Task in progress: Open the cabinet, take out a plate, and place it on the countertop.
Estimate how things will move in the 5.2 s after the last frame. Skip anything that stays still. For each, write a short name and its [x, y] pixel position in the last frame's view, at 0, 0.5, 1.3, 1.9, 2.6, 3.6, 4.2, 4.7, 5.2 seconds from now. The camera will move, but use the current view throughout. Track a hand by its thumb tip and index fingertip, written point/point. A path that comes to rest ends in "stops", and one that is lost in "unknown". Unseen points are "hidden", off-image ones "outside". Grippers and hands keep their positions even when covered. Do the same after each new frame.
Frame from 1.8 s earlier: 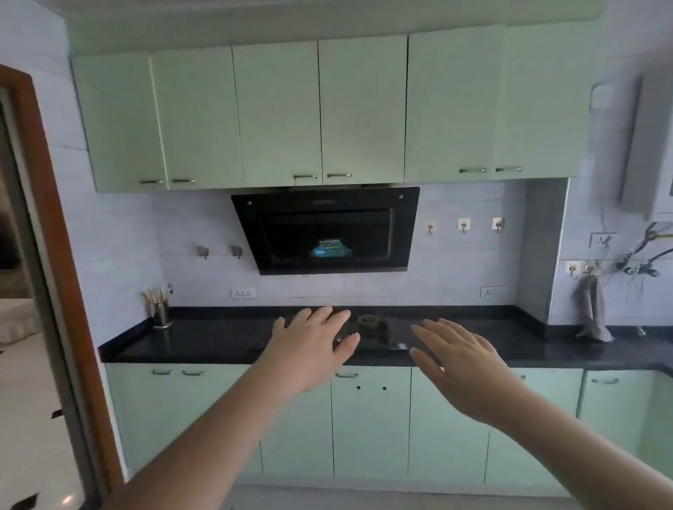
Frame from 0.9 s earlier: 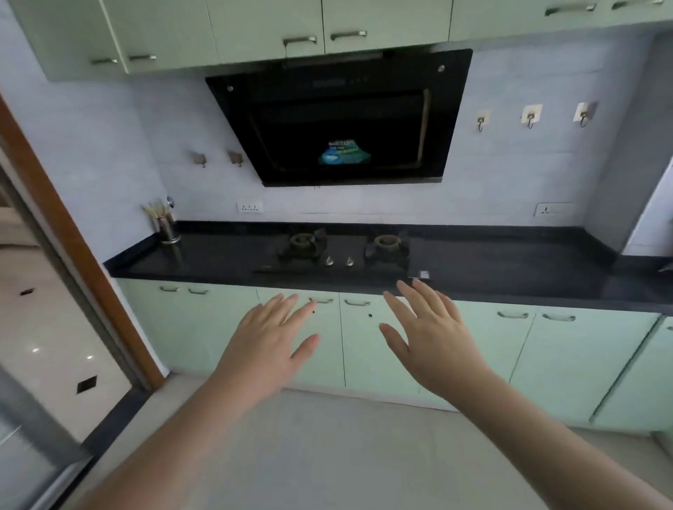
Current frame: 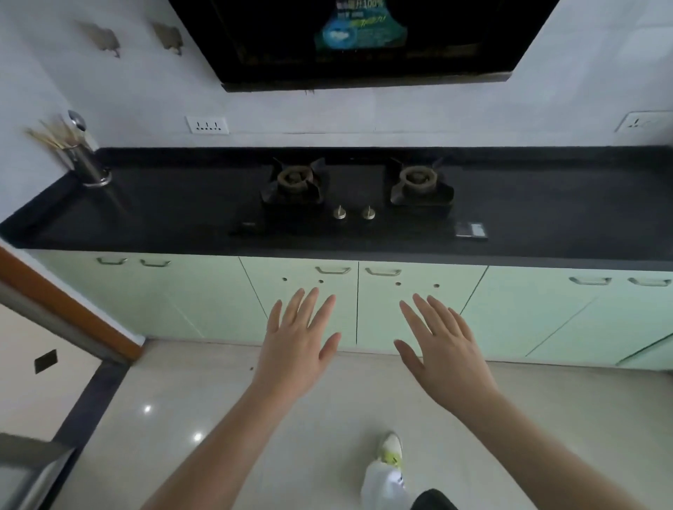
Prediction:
light green cabinet door: [307, 298] [307, 298] [307, 310] [289, 316] [277, 323] [268, 329] [244, 334] [240, 327] [240, 327]
light green cabinet door: [408, 303] [408, 303] [426, 308] [434, 317] [451, 338] [490, 347] stops
left hand: [334, 332]/[326, 303] [336, 291]/[329, 273] [338, 287]/[337, 269] [321, 329]/[318, 315] [300, 339]/[284, 316] [269, 383]/[263, 380] [211, 390]/[213, 377] [242, 353]/[247, 329] [296, 320]/[299, 294]
right hand: [400, 339]/[406, 308] [372, 293]/[374, 266] [363, 283]/[375, 269] [365, 329]/[387, 317] [421, 353]/[436, 328] [421, 357]/[426, 352] [339, 356]/[345, 341] [331, 345]/[342, 317] [341, 317]/[354, 295]

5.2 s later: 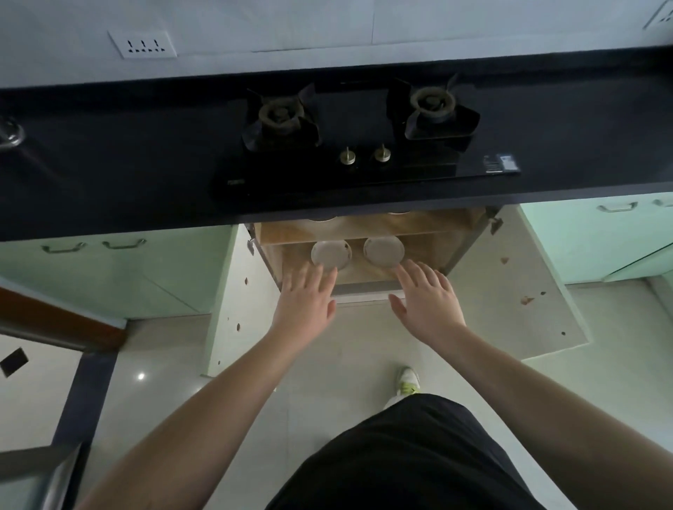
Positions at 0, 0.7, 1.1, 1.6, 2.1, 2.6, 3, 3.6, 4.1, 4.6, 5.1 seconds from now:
white plate with "Life" and cartoon print: [400, 212] [400, 212] [400, 212] [400, 212] [395, 204] [395, 199] [397, 218] [390, 261] [369, 294] [386, 304] [392, 382]
left hand: [332, 300]/[329, 268] [376, 243]/[365, 223] [376, 249]/[369, 235] [384, 232]/[381, 216] [382, 200]/[375, 184] [373, 197]/[372, 193] [371, 216]/[374, 208] [353, 280]/[354, 267] [319, 313]/[326, 290] [312, 327]/[310, 293] [301, 424]/[297, 384]
right hand: [391, 292]/[399, 262] [411, 247]/[413, 228] [399, 244]/[404, 232] [400, 230]/[405, 216] [414, 203]/[421, 191] [423, 198]/[423, 198] [426, 215]/[422, 210] [424, 275]/[417, 266] [421, 315]/[412, 299] [449, 306]/[430, 289] [442, 347]/[421, 338]

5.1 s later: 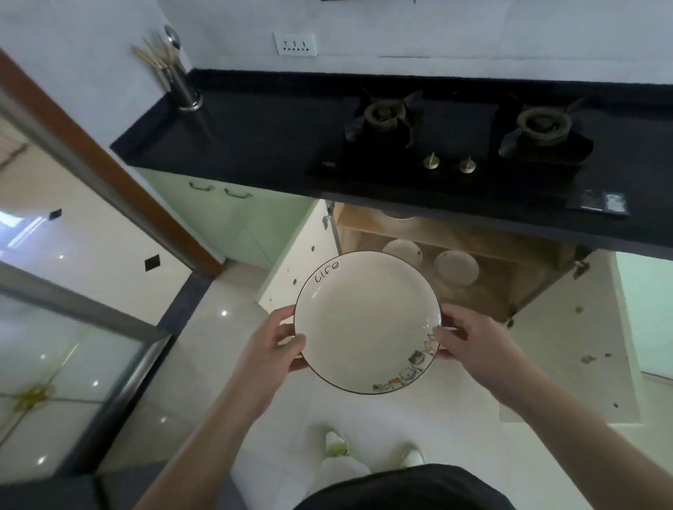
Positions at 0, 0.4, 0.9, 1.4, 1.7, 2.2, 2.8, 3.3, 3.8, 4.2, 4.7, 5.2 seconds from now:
white plate with "Life" and cartoon print: [367, 322] [242, 341] [82, 320] [89, 244] [90, 199] [97, 151] [164, 125] [188, 118] [195, 121] stops
left hand: [301, 341]/[308, 311] [193, 381]/[193, 349] [31, 361]/[25, 332] [44, 272]/[47, 250] [48, 225]/[52, 207] [69, 166]/[70, 152] [141, 132]/[149, 123] [169, 126]/[174, 120] [177, 128]/[182, 122] [177, 128]/[182, 121] [171, 120]/[171, 117] [164, 124]/[166, 112]
right hand: [433, 330]/[416, 314] [309, 325]/[282, 317] [162, 303]/[144, 289] [155, 238]/[140, 226] [147, 199]/[138, 188] [143, 157]/[136, 146] [191, 137]/[188, 126] [206, 121]/[206, 110] [211, 125]/[210, 115] [215, 130]/[219, 126] [218, 127]/[226, 127] [195, 123]/[209, 117]

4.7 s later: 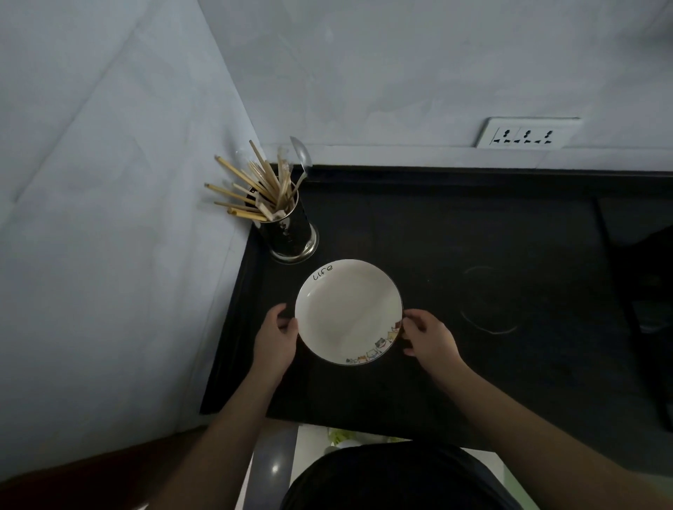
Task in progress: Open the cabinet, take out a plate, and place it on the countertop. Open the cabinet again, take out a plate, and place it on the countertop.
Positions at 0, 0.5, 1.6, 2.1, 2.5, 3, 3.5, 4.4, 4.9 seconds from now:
left hand: [296, 319]/[283, 301] [323, 368]/[309, 331] outside unknown
right hand: [403, 322]/[404, 309] [406, 365]/[411, 329] outside unknown

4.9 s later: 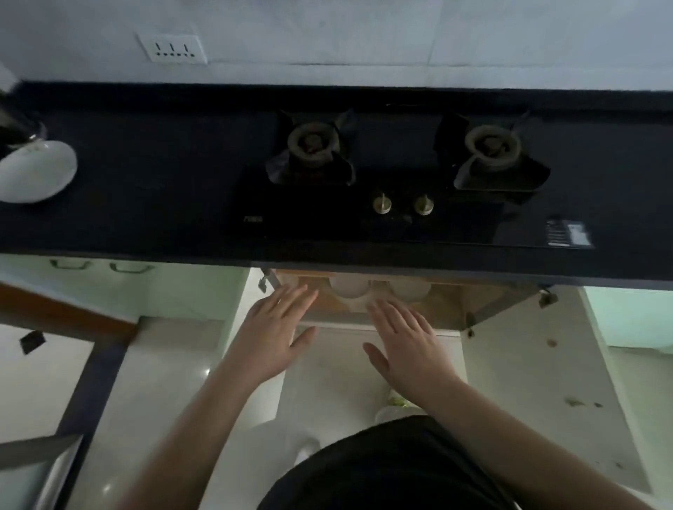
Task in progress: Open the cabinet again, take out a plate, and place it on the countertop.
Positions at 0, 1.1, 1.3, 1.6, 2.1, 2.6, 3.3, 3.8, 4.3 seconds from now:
white plate with "Life" and cartoon print: [342, 250] [342, 250] [342, 250] [342, 250] [347, 234] [347, 228] [360, 287] [358, 354] [365, 392]
left hand: [315, 326]/[313, 291] [340, 294]/[336, 281] [341, 288]/[334, 273] [343, 275]/[336, 259] [327, 235]/[315, 221] [321, 232]/[319, 226] [327, 290]/[328, 281] [313, 365]/[313, 349] [291, 408]/[289, 382]
right hand: [365, 340]/[371, 301] [353, 298]/[357, 281] [354, 292]/[357, 275] [358, 280]/[363, 263] [373, 231]/[380, 228] [375, 226]/[377, 222] [393, 280]/[394, 272] [403, 351]/[400, 339] [442, 385]/[439, 357]

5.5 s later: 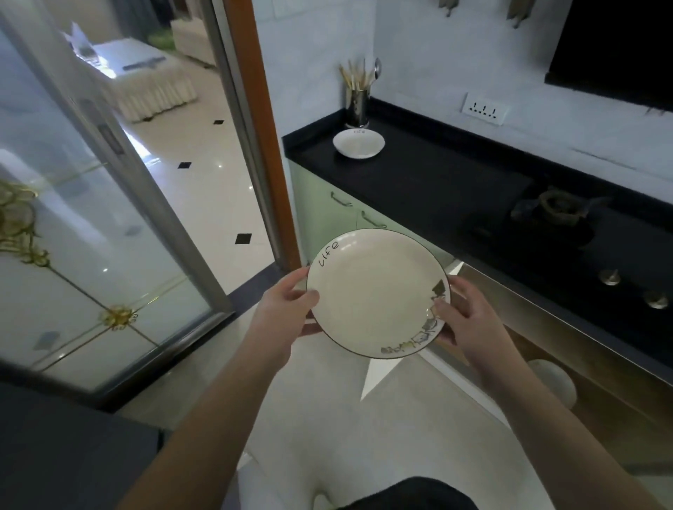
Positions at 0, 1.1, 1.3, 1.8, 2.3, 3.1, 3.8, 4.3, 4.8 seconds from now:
white plate with "Life" and cartoon print: [377, 293] [346, 197] [329, 177] [362, 164] [410, 161] [426, 174] stops
left hand: [315, 297]/[318, 267] [306, 197]/[311, 184] [294, 174]/[300, 161] [333, 147]/[343, 143] [383, 147]/[391, 143] [402, 161]/[406, 160] [402, 164]/[403, 164] [400, 167]/[402, 163] [390, 163]/[392, 165]
right hand: [434, 301]/[437, 278] [386, 206]/[386, 192] [365, 189]/[365, 177] [392, 182]/[399, 174] [437, 177]/[443, 172] [448, 186]/[455, 184] [448, 189]/[458, 187] [450, 190]/[453, 193] [452, 190]/[456, 193]

